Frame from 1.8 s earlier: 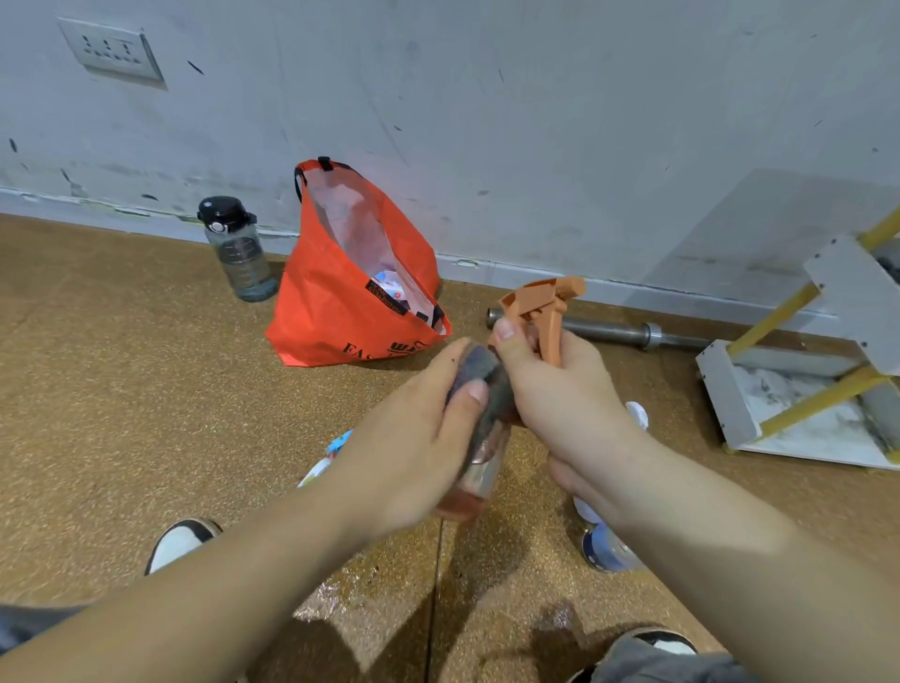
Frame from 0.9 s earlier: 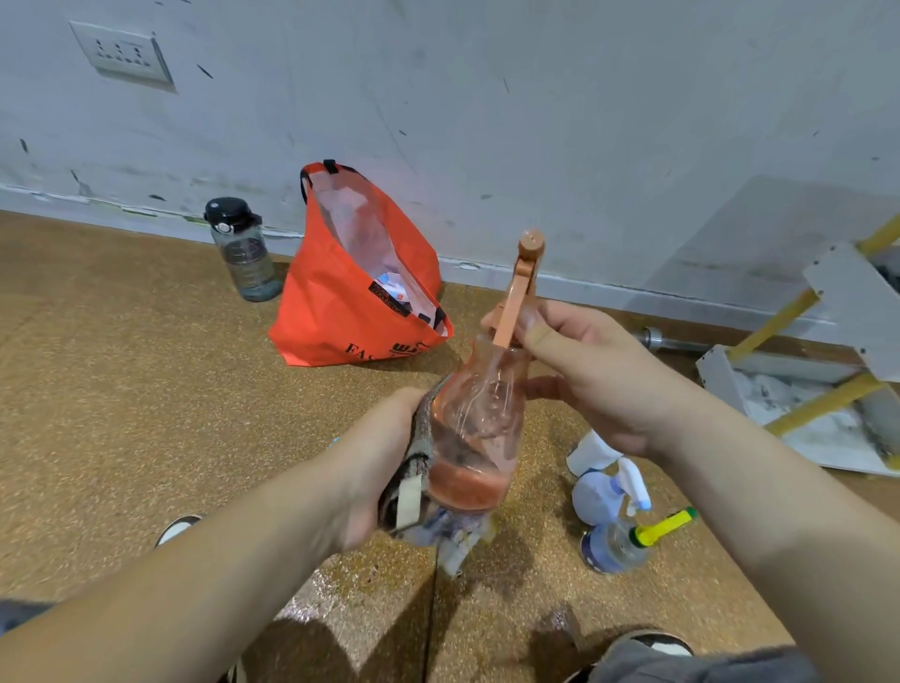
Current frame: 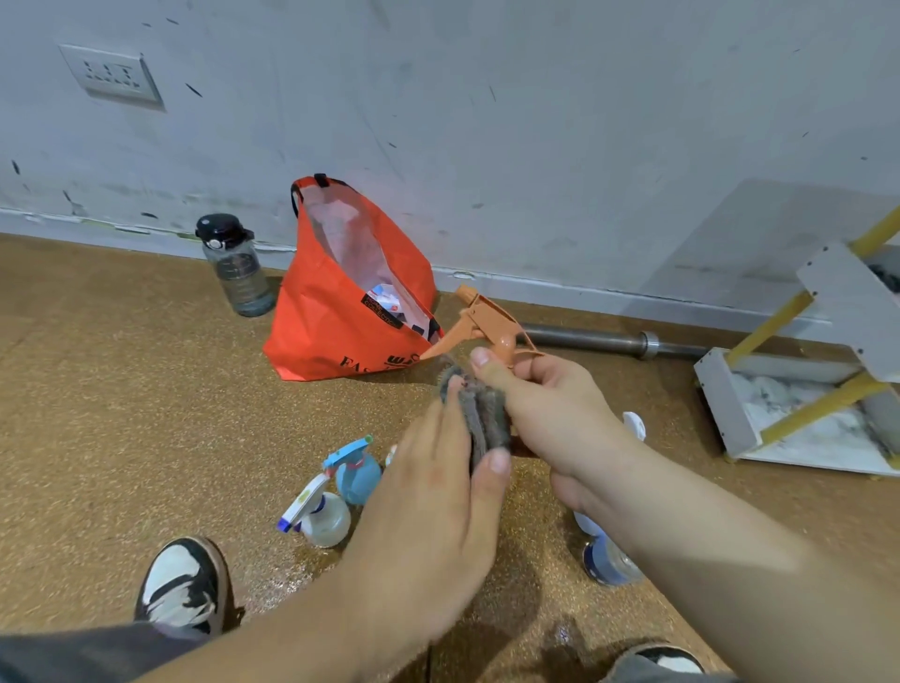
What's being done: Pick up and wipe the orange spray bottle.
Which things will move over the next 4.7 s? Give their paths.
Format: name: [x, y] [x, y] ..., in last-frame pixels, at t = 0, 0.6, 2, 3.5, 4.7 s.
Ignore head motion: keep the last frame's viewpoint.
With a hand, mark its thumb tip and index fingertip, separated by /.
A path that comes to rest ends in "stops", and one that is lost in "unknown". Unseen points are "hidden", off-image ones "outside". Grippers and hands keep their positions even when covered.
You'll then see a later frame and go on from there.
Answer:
orange spray bottle: [492, 335] [451, 470] [465, 492] [483, 473] [462, 487]
gray striped cloth: [484, 415] [421, 426] [446, 436] [459, 410] [454, 431]
left hand: [496, 448]/[490, 392] [431, 403]/[451, 420] [487, 447]/[484, 437] [477, 432]/[504, 397] [466, 379]/[462, 409]
right hand: [471, 349]/[485, 385] [456, 377]/[452, 399] [463, 374]/[456, 388] [471, 354]/[489, 398] [467, 404]/[469, 391]

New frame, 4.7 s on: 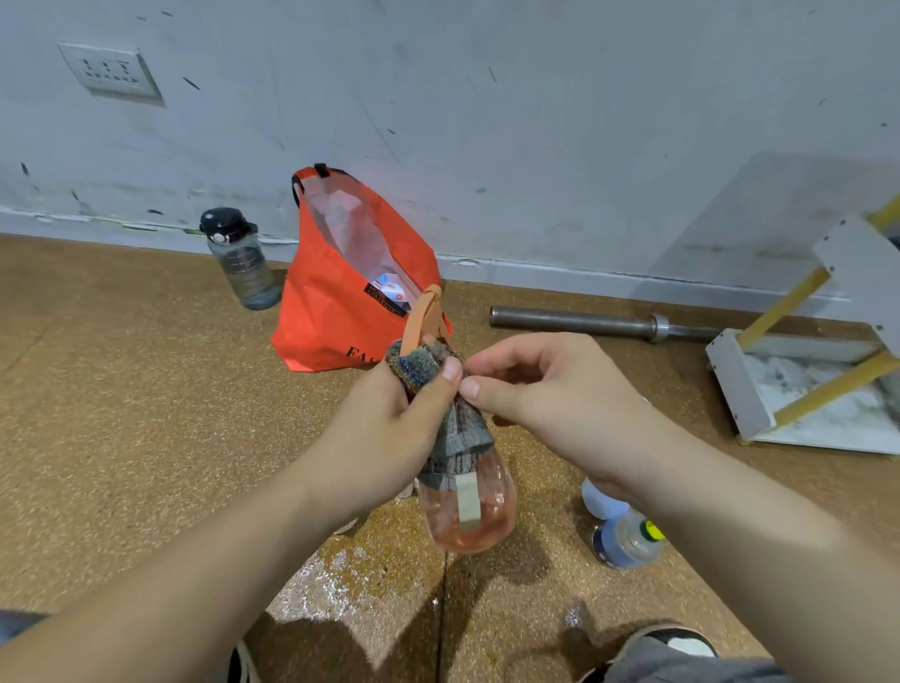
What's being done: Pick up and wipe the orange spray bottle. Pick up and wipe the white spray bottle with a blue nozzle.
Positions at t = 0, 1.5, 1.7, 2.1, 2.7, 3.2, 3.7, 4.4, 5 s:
orange spray bottle: [463, 472] [609, 416] [607, 420] [592, 445] [568, 448] stops
white spray bottle with blue nozzle: hidden [330, 495] [330, 495] [330, 495] [330, 495] [330, 495] [330, 537] [442, 521] [426, 501]
gray striped cloth: [450, 415] [586, 425] [587, 435] [552, 498] [411, 588] [281, 501] [309, 503] [299, 539] [431, 426]
left hand: [460, 362]/[459, 393] [591, 444]/[595, 428] [602, 449]/[602, 432] [560, 485]/[562, 476] [424, 527]/[420, 516] [314, 506]/[289, 511] [331, 508]/[313, 518] [388, 472]/[388, 475] [423, 435]/[440, 418]
right hand: [463, 388]/[465, 375] [610, 434]/[609, 448] [607, 433]/[610, 449] [585, 439]/[592, 461] [417, 479]/[423, 495] [346, 501]/[345, 511] [374, 509]/[378, 522] [422, 477]/[424, 472] [415, 514]/[408, 499]

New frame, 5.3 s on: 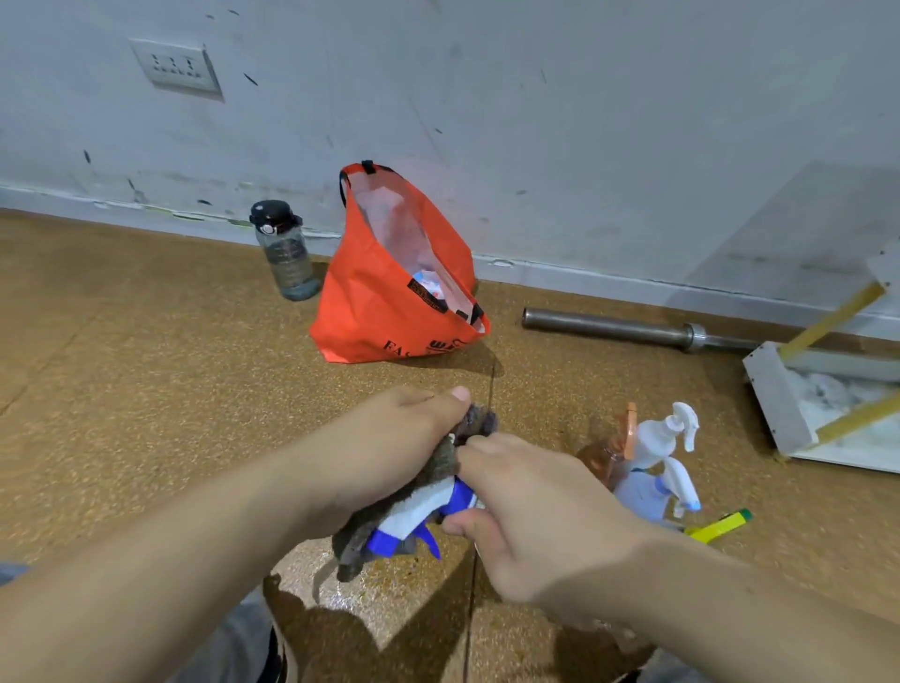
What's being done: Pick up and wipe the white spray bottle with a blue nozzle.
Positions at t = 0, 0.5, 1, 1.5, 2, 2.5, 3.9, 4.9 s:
white spray bottle with blue nozzle: [453, 500] [443, 515] [453, 503] [483, 462] [502, 467] [511, 490] [515, 473] [534, 451]
gray striped cloth: [401, 500] [396, 515] [405, 521] [481, 405] [417, 449] [542, 407] [418, 440] [522, 415]
left hand: [472, 389]/[471, 449] [467, 393]/[463, 456] [470, 390]/[475, 442] [478, 409]/[496, 374] [432, 324]/[420, 390] [516, 418]/[536, 397] [447, 324]/[469, 360] [534, 477]/[525, 385]
right hand: [441, 514]/[462, 496] [454, 537]/[465, 504] [455, 499]/[458, 482] [484, 478]/[487, 465] [483, 451]/[486, 450] [505, 455]/[493, 467] [511, 380]/[509, 412] [536, 343]/[520, 368]

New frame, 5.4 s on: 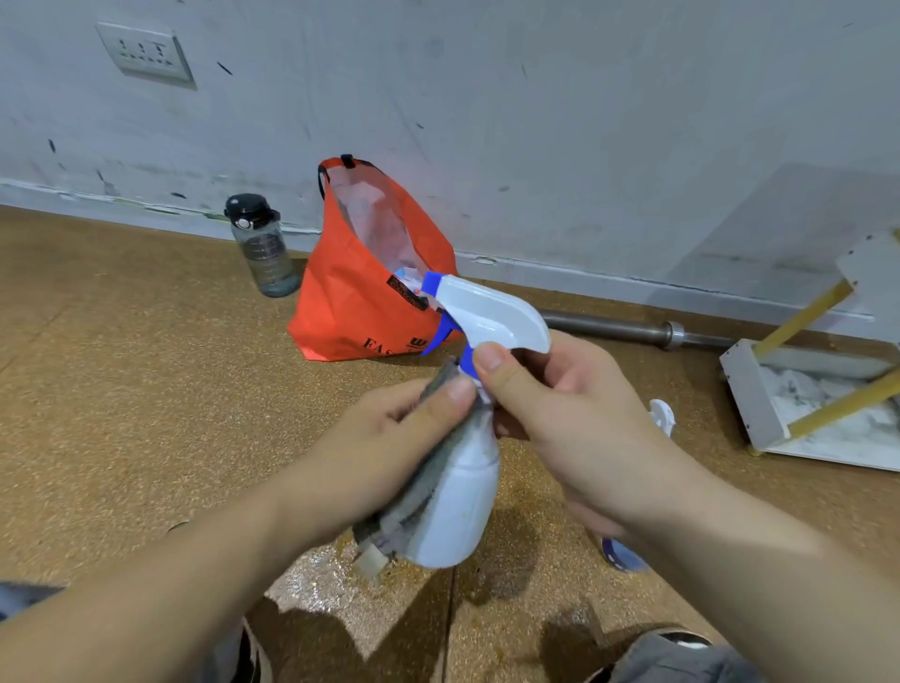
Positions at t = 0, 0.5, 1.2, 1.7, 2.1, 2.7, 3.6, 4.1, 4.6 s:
white spray bottle with blue nozzle: [468, 451] [510, 337] [520, 329] [489, 384] [484, 389] [497, 385] [483, 378] [475, 383] [518, 315]
gray striped cloth: [418, 479] [501, 420] [495, 412] [419, 461] [412, 460] [443, 413] [414, 439] [404, 455] [486, 390]
left hand: [478, 379]/[485, 423] [520, 451]/[493, 361] [511, 457]/[492, 361] [429, 385]/[466, 417] [396, 366]/[421, 432] [468, 420]/[464, 369] [417, 365]/[455, 388] [416, 365]/[472, 401] [495, 393]/[498, 350]
right hand: [478, 350]/[462, 348] [495, 354]/[482, 368] [499, 347]/[482, 362] [531, 307]/[518, 314] [530, 305]/[511, 326] [524, 308]/[514, 325] [534, 302]/[523, 330] [527, 316]/[508, 307] [497, 326]/[485, 347]

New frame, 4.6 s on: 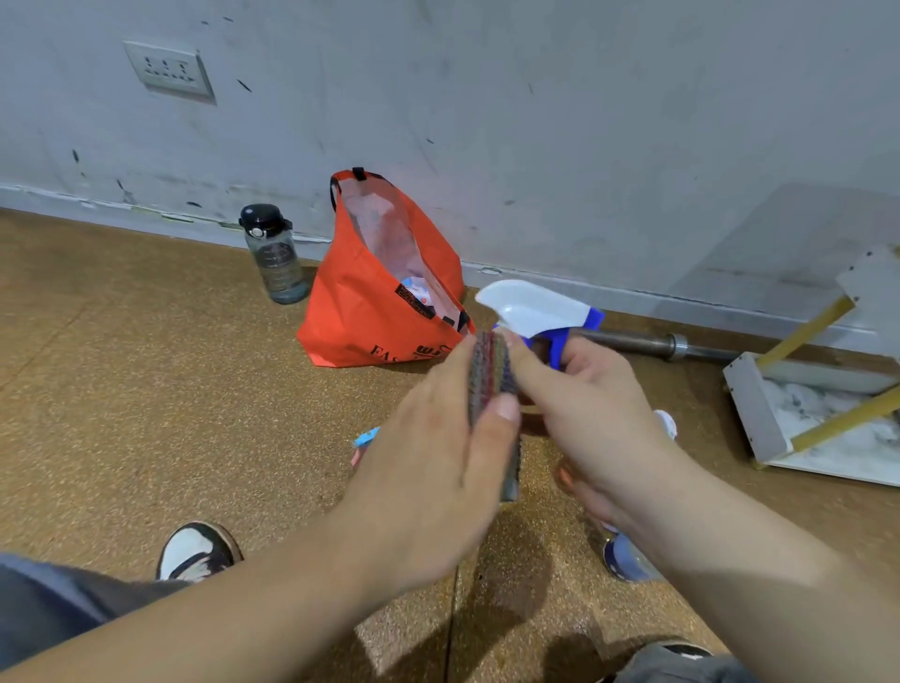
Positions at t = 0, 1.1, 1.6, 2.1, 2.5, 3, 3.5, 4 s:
white spray bottle with blue nozzle: [523, 324] [494, 391] [479, 402] [500, 433] [501, 339] [514, 337] [515, 376] [511, 401]
gray striped cloth: [492, 394] [438, 441] [429, 466] [449, 461] [489, 418] [502, 414] [499, 413] [457, 461]
left hand: [501, 397]/[505, 356] [436, 372]/[453, 385] [438, 375]/[489, 428] [448, 381]/[490, 419] [520, 442]/[502, 402] [526, 437]/[520, 419] [504, 424]/[499, 415] [449, 420]/[496, 441]
right hand: [503, 334]/[492, 354] [531, 313]/[527, 315] [535, 375]/[488, 320] [499, 329]/[506, 371] [476, 348]/[504, 386] [493, 346]/[510, 369] [507, 337]/[522, 367] [542, 308]/[542, 335]

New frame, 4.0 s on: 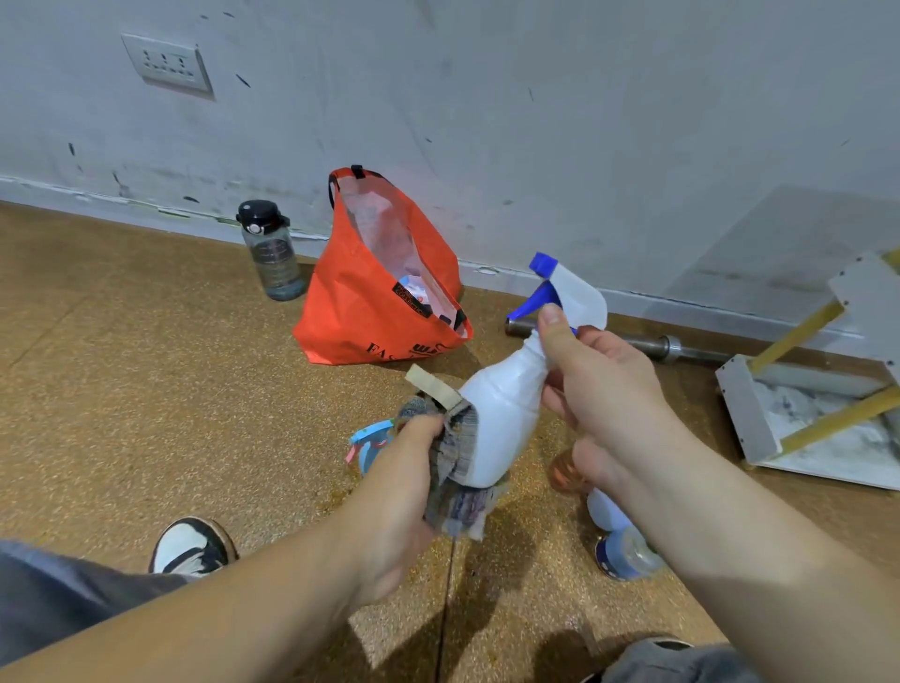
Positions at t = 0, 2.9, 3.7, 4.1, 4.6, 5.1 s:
white spray bottle with blue nozzle: [506, 399] [475, 479] [448, 479] [468, 483] [486, 489] [459, 475]
gray striped cloth: [453, 458] [479, 422] [455, 412] [445, 385] [457, 426] [456, 391]
left hand: [446, 417]/[491, 438] [504, 415]/[508, 420] [485, 416]/[495, 420] [490, 398]/[486, 390] [504, 415]/[509, 427] [492, 396]/[490, 389]
right hand: [538, 307]/[538, 334] [498, 351]/[484, 377] [502, 362]/[510, 422] [476, 360]/[507, 409] [503, 343]/[522, 385] [492, 353]/[487, 352]

